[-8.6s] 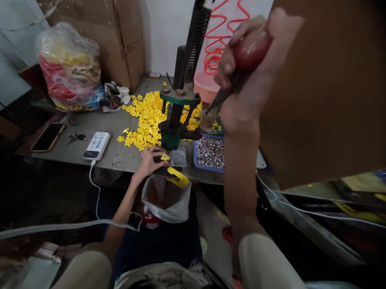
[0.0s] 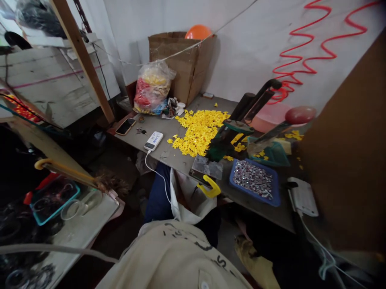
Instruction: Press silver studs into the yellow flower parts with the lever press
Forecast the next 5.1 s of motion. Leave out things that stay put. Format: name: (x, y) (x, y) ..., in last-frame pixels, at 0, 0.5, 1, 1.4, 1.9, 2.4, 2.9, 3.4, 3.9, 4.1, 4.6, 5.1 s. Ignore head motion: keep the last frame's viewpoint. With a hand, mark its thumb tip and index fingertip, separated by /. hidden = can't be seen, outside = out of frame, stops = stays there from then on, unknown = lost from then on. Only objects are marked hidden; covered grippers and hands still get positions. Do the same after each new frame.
press lever with red knob: (299, 116) (299, 116) (299, 116) (299, 116) (299, 116) (299, 116) (299, 116) (299, 116) (296, 148) (295, 163) (296, 110) (296, 110)
yellow plastic flower: hidden hidden hidden hidden (174, 130) (200, 164) (206, 167) (200, 162) (205, 162) (203, 162) hidden hidden

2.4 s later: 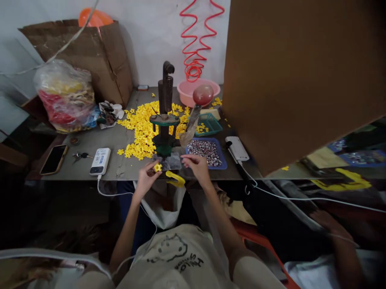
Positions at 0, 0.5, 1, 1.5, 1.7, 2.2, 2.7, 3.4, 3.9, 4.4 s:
press lever with red knob: (203, 96) (203, 96) (203, 96) (211, 131) (216, 152) (202, 95) stops
yellow plastic flower: (158, 168) (163, 170) (159, 164) (163, 160) (161, 162) hidden hidden hidden hidden hidden
yellow plastic flower: (121, 152) (121, 152) (121, 152) (121, 152) (121, 152) (121, 152) (119, 155) (169, 169) (167, 170) (160, 163)
left hand: (161, 171)/(159, 161) (169, 172)/(167, 166) (161, 166)/(160, 160) (164, 162)/(162, 158) (162, 166)/(160, 161) (128, 170)/(129, 163) (122, 157)/(122, 154) (174, 174)/(170, 165) (172, 174)/(169, 165) (161, 166)/(159, 160)
right hand: (184, 157)/(182, 156) (165, 167)/(165, 168) (236, 106)/(221, 102) unknown

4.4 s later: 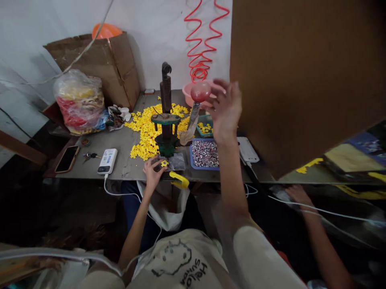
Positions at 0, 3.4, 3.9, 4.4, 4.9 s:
yellow plastic flower: hidden hidden (142, 160) (155, 172) (164, 173)
left hand: (165, 167)/(163, 161) (171, 204)/(171, 209) (145, 162)/(146, 156) (155, 175)/(155, 169) (168, 175)/(166, 170)
right hand: (236, 82)/(212, 84) (203, 155)/(203, 156) (206, 153)/(206, 153) (172, 170)/(172, 172) (166, 171)/(165, 172)

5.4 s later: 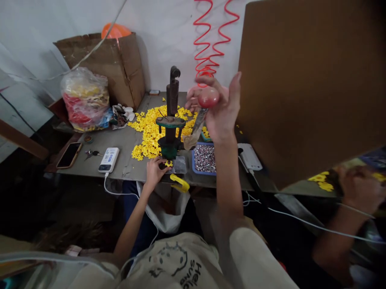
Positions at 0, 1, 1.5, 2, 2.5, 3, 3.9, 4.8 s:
press lever with red knob: (208, 98) (210, 98) (210, 98) (210, 98) (210, 98) (210, 125) (210, 97) (210, 97)
yellow plastic flower: hidden (140, 158) (136, 160) (173, 173) (168, 171) (168, 163) hidden hidden
left hand: (170, 167)/(167, 162) (143, 160)/(144, 155) (145, 161)/(142, 157) (177, 177)/(174, 170) (169, 172)/(168, 167) (169, 166)/(167, 162) (147, 157)/(149, 150) (162, 169)/(164, 163)
right hand: (248, 74)/(198, 87) (207, 158)/(207, 159) (212, 151)/(212, 156) (175, 169)/(176, 170) (192, 154)/(188, 155) (225, 110)/(194, 132) (203, 161)/(202, 160) (205, 162)/(204, 162)

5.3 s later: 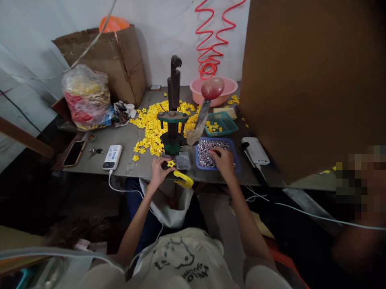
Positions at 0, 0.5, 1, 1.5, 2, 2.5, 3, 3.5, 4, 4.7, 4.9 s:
press lever with red knob: (212, 88) (212, 88) (212, 88) (215, 170) (214, 89) (214, 89) (214, 89) (214, 89) (214, 89) (214, 162) (215, 91)
yellow plastic flower: (171, 164) (172, 166) (172, 161) (172, 161) (171, 192) hidden hidden hidden hidden hidden hidden
yellow plastic flower: hidden hidden hidden hidden hidden hidden (164, 166) (170, 169) (166, 164) (172, 160) (166, 176)
left hand: (173, 167)/(171, 161) (175, 169)/(173, 162) (174, 166)/(171, 158) (174, 163)/(171, 158) (164, 188)/(165, 176) (145, 143)/(145, 137) (168, 168)/(164, 161) (174, 172)/(175, 165) (171, 168)/(169, 162) (173, 161)/(170, 158) (169, 178)/(169, 171)
right hand: (208, 151)/(207, 153) (172, 162)/(172, 162) (205, 139)/(201, 138) (229, 145)/(202, 165) (211, 158)/(210, 155) (213, 156)/(213, 156) (202, 156)/(202, 156) (173, 167)/(173, 167) (203, 147)/(201, 145) (231, 159)/(196, 159) (213, 146)/(209, 140)

